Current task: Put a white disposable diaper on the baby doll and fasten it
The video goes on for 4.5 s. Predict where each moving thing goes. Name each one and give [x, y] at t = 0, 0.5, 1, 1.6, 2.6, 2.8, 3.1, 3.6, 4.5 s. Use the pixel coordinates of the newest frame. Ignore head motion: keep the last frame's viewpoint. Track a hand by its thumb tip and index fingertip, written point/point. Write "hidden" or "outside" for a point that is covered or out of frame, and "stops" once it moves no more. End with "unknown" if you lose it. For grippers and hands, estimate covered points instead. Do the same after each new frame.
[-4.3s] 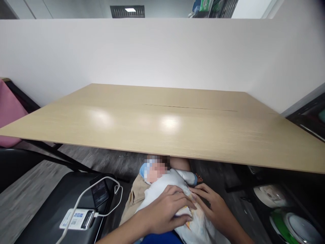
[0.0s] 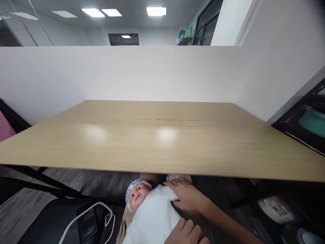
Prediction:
baby doll in white outfit: [164, 232] [156, 236] [171, 236] [184, 191] [166, 134] [166, 128] [165, 123] [166, 120] [166, 118]
right hand: [176, 202]/[165, 187] [165, 203]/[158, 198] [183, 191]/[175, 178] [211, 168]/[209, 167] [186, 129]/[183, 125] [186, 125]/[182, 120] [183, 120]/[183, 118] [184, 120]/[186, 114] [187, 119]/[187, 114]

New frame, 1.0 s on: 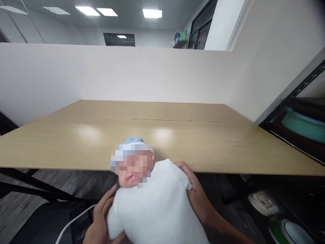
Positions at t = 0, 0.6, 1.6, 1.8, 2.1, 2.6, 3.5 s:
baby doll in white outfit: [167, 229] [179, 188] [163, 134] [163, 129] [161, 123] [162, 120] [162, 119]
left hand: [130, 215]/[125, 182] [148, 171]/[152, 153] [145, 126]/[140, 125] [146, 122]/[141, 119] [144, 118]/[140, 114] [142, 118]/[140, 113] [140, 118]/[140, 114]
right hand: [178, 186]/[171, 174] [205, 165]/[203, 164] [181, 130]/[178, 125] [182, 125]/[178, 121] [179, 121]/[179, 118] [180, 121]/[182, 115] [182, 120]/[182, 115]

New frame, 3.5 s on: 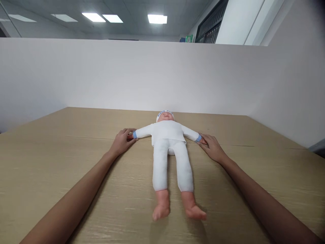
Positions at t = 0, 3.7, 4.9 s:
baby doll in white outfit: [169, 139] [174, 152] [166, 139]
white disposable diaper: hidden outside [178, 242]
left hand: [137, 139]/[136, 132] outside [201, 165]/[202, 149]
right hand: [199, 143]/[198, 134] outside [166, 232]/[160, 196]

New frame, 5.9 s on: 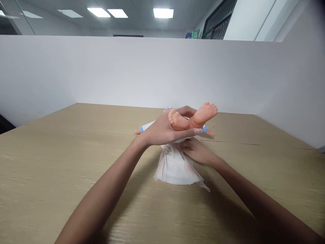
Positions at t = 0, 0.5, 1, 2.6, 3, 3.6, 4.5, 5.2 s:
baby doll in white outfit: [174, 132] [179, 134] [175, 133] [174, 144] stops
white disposable diaper: [175, 161] [178, 166] [178, 166] [176, 138] [174, 142] [176, 153] stops
left hand: [203, 133]/[202, 124] [193, 164]/[196, 148] [146, 178]/[171, 168] [170, 124]/[169, 127] [168, 128]/[166, 135] [159, 133]/[165, 130] [195, 154]/[190, 138] [195, 156]/[190, 137]
right hand: [182, 143]/[179, 145] [197, 157]/[194, 142] [206, 171]/[193, 170] [189, 128]/[188, 132] [184, 132]/[181, 137] [201, 156]/[205, 157] [202, 159]/[208, 162] [192, 137]/[196, 144]

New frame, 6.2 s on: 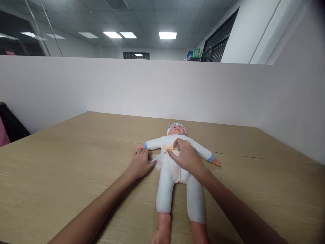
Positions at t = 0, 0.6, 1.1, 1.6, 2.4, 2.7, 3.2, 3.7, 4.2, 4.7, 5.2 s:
left hand: [156, 161]/[151, 160] [173, 141]/[169, 152] [170, 144]/[166, 146] [178, 186]/[175, 190] [179, 180]/[175, 180] [178, 179]/[170, 172] [180, 182]/[173, 177] [180, 174]/[181, 169] [179, 172]/[180, 172] [179, 172]/[179, 171] [162, 158]/[161, 157]
right hand: [171, 150]/[176, 149] [168, 151]/[176, 153] [176, 145]/[178, 146] [190, 186]/[189, 189] [186, 187]/[186, 183] [185, 181]/[188, 178] [189, 179]/[192, 181] [186, 180]/[191, 186] [188, 176]/[188, 181] [192, 177]/[193, 180] [205, 160]/[206, 154]

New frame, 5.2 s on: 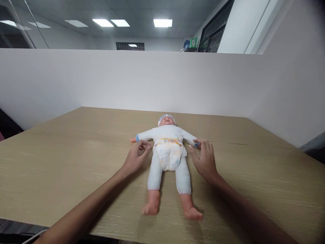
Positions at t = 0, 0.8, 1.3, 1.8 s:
baby doll in white outfit: [168, 144] [183, 149] outside outside
white disposable diaper: [169, 154] [190, 163] [200, 242] outside
left hand: [151, 147]/[151, 146] [156, 144]/[147, 140] unknown
right hand: [191, 147]/[192, 142] [193, 142]/[191, 139] outside outside

